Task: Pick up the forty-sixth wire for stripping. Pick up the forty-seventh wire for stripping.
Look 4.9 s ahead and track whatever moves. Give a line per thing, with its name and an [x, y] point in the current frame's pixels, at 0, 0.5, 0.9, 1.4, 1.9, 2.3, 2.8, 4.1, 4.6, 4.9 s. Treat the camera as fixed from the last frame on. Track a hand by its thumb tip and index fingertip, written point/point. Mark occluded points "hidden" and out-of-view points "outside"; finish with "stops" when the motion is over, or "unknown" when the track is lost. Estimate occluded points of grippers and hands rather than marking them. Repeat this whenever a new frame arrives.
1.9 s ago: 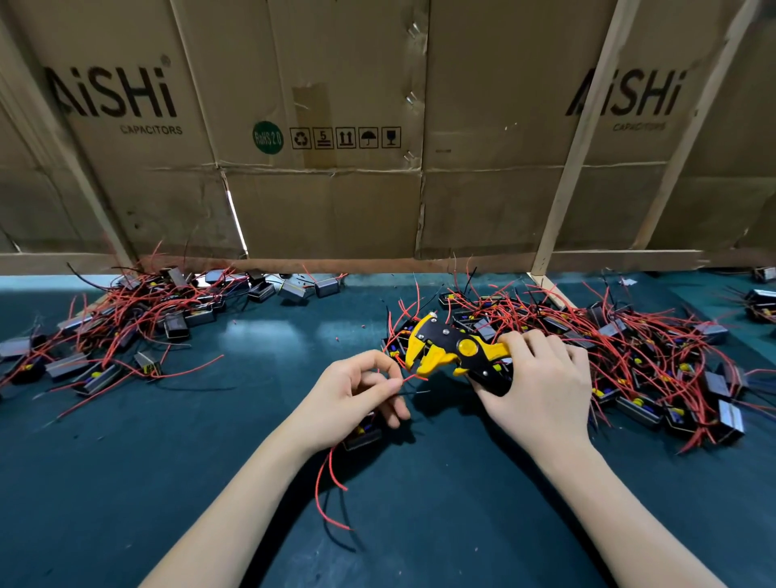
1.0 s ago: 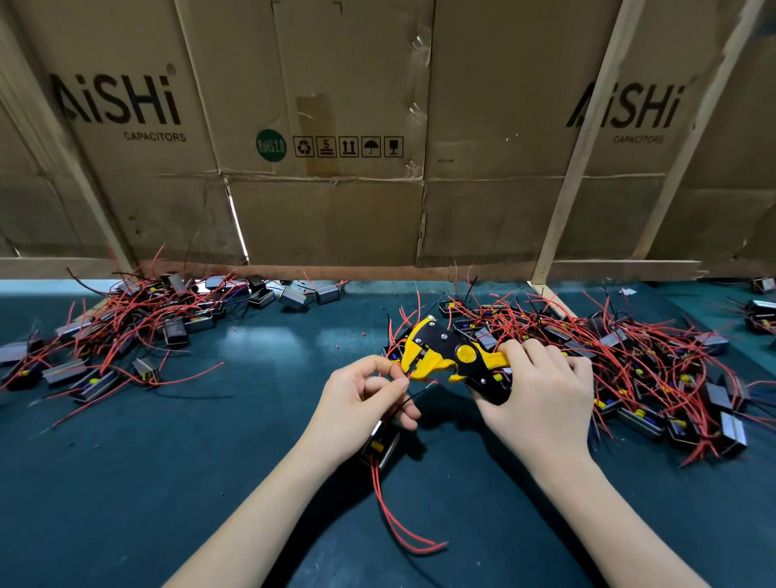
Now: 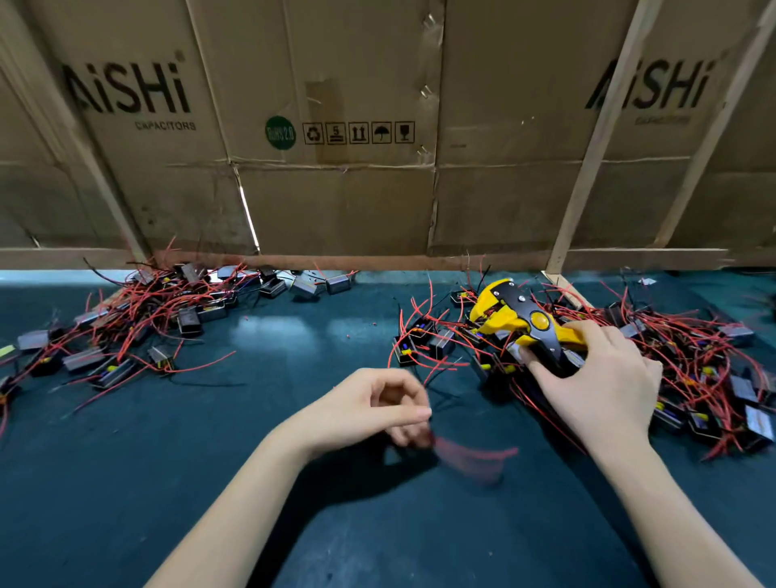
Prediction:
yellow and black wire stripper: [524, 320] [516, 324] [511, 326] [487, 334] [496, 330] [493, 331] [491, 334] [494, 331] [497, 326] [490, 331]
black capacitor with red wires: [412, 434] [422, 359] stops
black capacitor with red wires: [161, 359] [161, 359] [254, 350] [384, 373] [387, 375] [399, 388] [407, 397] [426, 426] [385, 420] [391, 424]
left hand: [428, 416]/[426, 412] [232, 362]/[211, 331] [282, 358]/[288, 352] [428, 399]/[438, 398] [396, 381]/[388, 353] [383, 363]/[406, 332] [414, 408]/[430, 399] [428, 377]/[442, 386] [413, 366]/[419, 380] [417, 366]/[419, 375]
right hand: [525, 348]/[566, 337] [517, 354]/[554, 339] [512, 357]/[547, 340] [497, 368]/[532, 342] [503, 365]/[537, 340] [503, 367]/[535, 341] [503, 368]/[534, 342] [503, 365]/[538, 340] [494, 353]/[539, 346] [490, 358]/[540, 350]

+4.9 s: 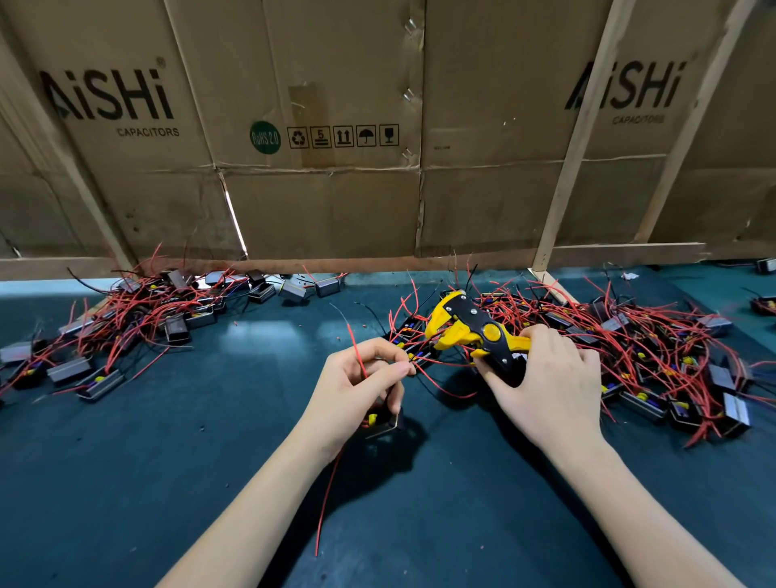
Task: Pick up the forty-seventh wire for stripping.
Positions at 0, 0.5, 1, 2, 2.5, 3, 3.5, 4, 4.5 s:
yellow and black wire stripper: [478, 329] [471, 332] [476, 329] [484, 336] [485, 334] [456, 346] [452, 350] [455, 348] [500, 322]
black capacitor with red wires: [380, 422] [377, 426] [372, 428] [386, 432] [368, 428] [370, 433] [369, 433] [369, 435] [380, 430]
left hand: [406, 365]/[408, 374] [397, 371]/[400, 382] [391, 368]/[395, 379] [401, 380]/[406, 373] [403, 369]/[425, 379] [401, 380]/[411, 407] [398, 377]/[408, 406] [401, 381]/[410, 408] [400, 403]/[401, 391]
right hand: [478, 355]/[527, 346] [474, 358]/[518, 349] [479, 357]/[523, 353] [489, 366]/[534, 377] [490, 366]/[535, 349] [465, 370]/[508, 351] [459, 382]/[500, 359] [470, 382]/[512, 380] [500, 354]/[538, 341]

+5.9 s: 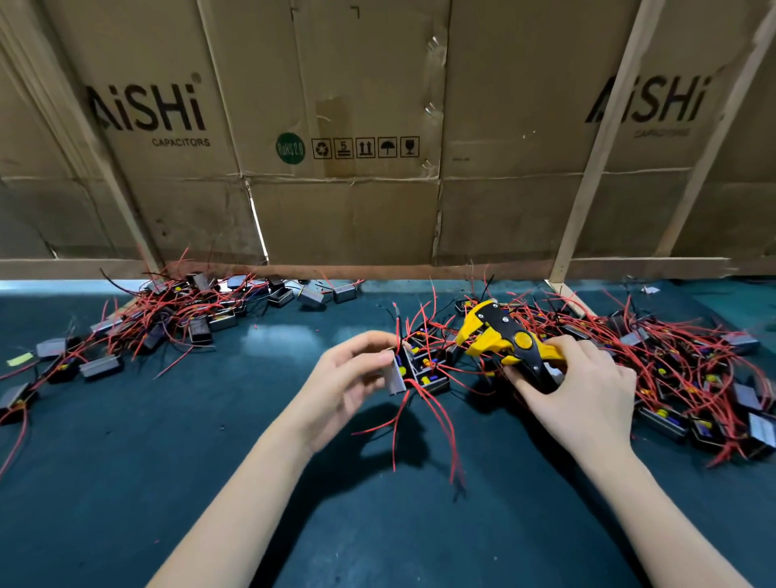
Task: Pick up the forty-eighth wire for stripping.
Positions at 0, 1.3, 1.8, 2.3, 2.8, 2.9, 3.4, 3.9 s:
yellow and black wire stripper: [510, 337] [467, 359] [467, 359] [470, 361] [489, 353] [483, 355] [470, 364] [467, 364]
black capacitor with red wires: [398, 371] [407, 415] [409, 414] [408, 416] [411, 418] [409, 418] stops
left hand: [398, 362]/[408, 350] [421, 379]/[420, 390] [421, 378]/[420, 391] [424, 379]/[423, 391] [426, 388]/[439, 405] [429, 387]/[440, 406] [427, 393]/[440, 414] [425, 394]/[437, 413]
right hand: [509, 369]/[542, 353] [477, 386]/[515, 370] [474, 387]/[514, 372] [483, 394]/[519, 396] [493, 382]/[531, 368] [491, 385]/[526, 369] [483, 392]/[519, 375] [491, 400]/[524, 397]

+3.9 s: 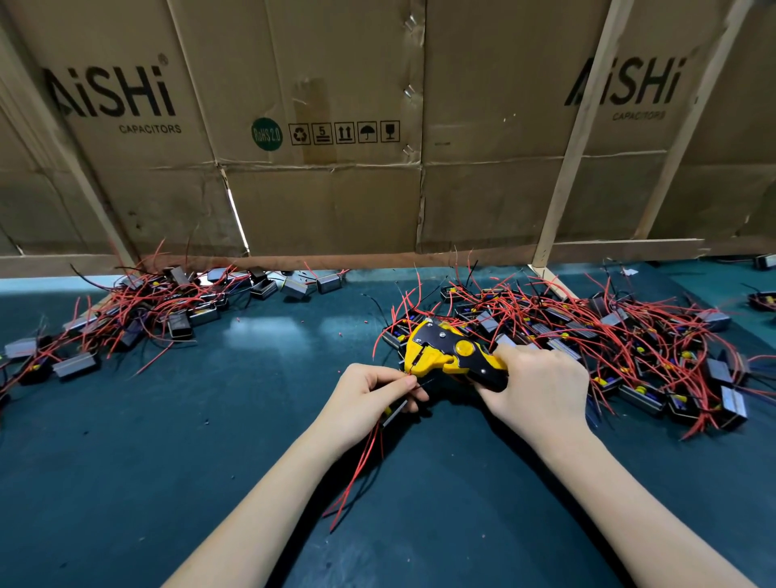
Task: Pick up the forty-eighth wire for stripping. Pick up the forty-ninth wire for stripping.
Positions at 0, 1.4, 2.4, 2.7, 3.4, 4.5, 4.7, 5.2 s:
yellow and black wire stripper: [452, 349] [472, 339] [477, 332] [477, 333] [471, 337] [460, 346] [461, 346] [479, 329]
black capacitor with red wires: [393, 409] [429, 390] stops
black capacitor with red wires: [179, 324] [217, 321] [375, 389] [375, 389] [386, 425] stops
left hand: [411, 380]/[424, 398] [261, 343]/[250, 350] [354, 369]/[359, 372] [358, 371]/[362, 364] [406, 385]/[414, 383] [406, 379]/[410, 390] [404, 379]/[409, 389] [377, 372]/[389, 367]
right hand: [477, 384]/[509, 379] [480, 371]/[509, 348] [480, 361]/[510, 345] [478, 363]/[507, 345] [475, 367]/[504, 346] [473, 373]/[504, 358] [475, 374]/[506, 363] [486, 353]/[517, 335]

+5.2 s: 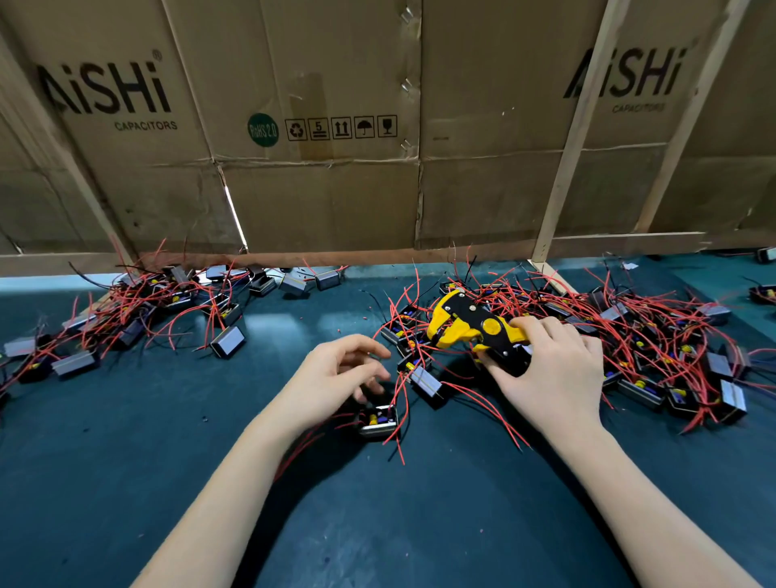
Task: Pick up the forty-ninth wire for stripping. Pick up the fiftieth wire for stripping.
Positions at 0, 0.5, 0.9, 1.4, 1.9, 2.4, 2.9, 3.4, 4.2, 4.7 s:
yellow and black wire stripper: [478, 325] [488, 314] [464, 341] [460, 349] [457, 354] [458, 340] [479, 330] [474, 336] [482, 329] [513, 300]
black capacitor with red wires: [378, 422] [380, 427] [382, 412] [376, 395] [375, 403] [372, 402] [365, 386] [365, 386] [365, 386] hidden
black capacitor with red wires: [228, 342] [228, 342] [228, 342] [228, 342] [228, 342] [228, 342] [228, 342] [233, 339] [362, 340] [394, 408]
left hand: [375, 368]/[387, 363] [376, 422]/[389, 413] [407, 385]/[384, 415] [413, 392]/[386, 411] [409, 404]/[387, 420] [406, 401]/[386, 422] [353, 358]/[368, 316] [244, 354]/[229, 336] [372, 350]/[371, 331] [398, 364]/[372, 387]
right hand: [484, 349]/[516, 330] [482, 341]/[509, 339] [474, 369]/[508, 345] [475, 380]/[507, 353] [475, 379]/[507, 357] [479, 366]/[507, 342] [486, 358]/[518, 339] [485, 370]/[514, 343] [492, 364]/[519, 337] [504, 326]/[533, 328]

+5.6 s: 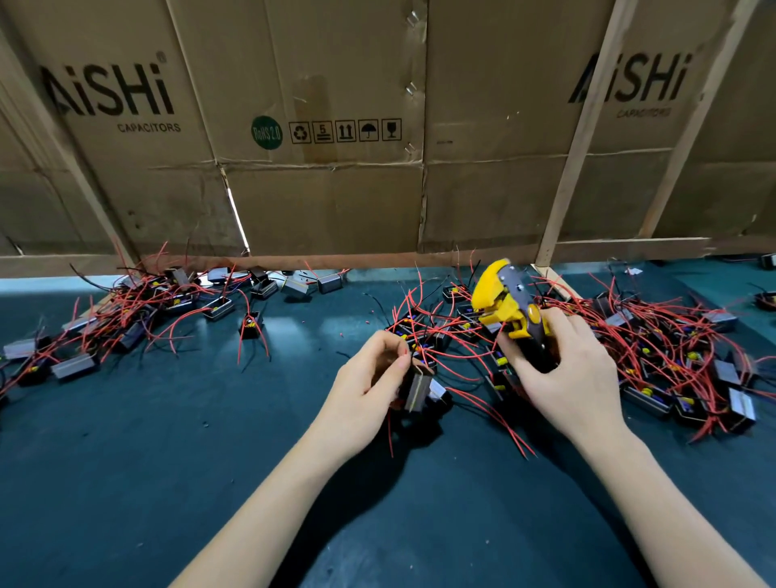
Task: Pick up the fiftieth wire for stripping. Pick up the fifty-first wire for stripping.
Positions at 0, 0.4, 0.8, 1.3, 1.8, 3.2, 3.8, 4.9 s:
yellow and black wire stripper: [515, 306] [475, 334] [471, 336] [476, 328] [457, 346] [495, 328] [495, 325] [408, 303]
black capacitor with red wires: [250, 326] [250, 326] [250, 326] [250, 326] [250, 326] [249, 330] [288, 359] [288, 359]
left hand: [408, 355]/[410, 366] [418, 361]/[418, 371] [417, 364]/[419, 374] [409, 362]/[412, 376] [412, 367]/[418, 384] [249, 349]/[256, 333] [265, 318]/[251, 345] [299, 316]/[313, 325]
right hand: [500, 336]/[528, 335] [483, 367]/[521, 350] [479, 374]/[518, 362] [483, 360]/[527, 351] [466, 374]/[508, 352] [492, 355]/[529, 325] [493, 355]/[529, 328] [403, 326]/[425, 328]

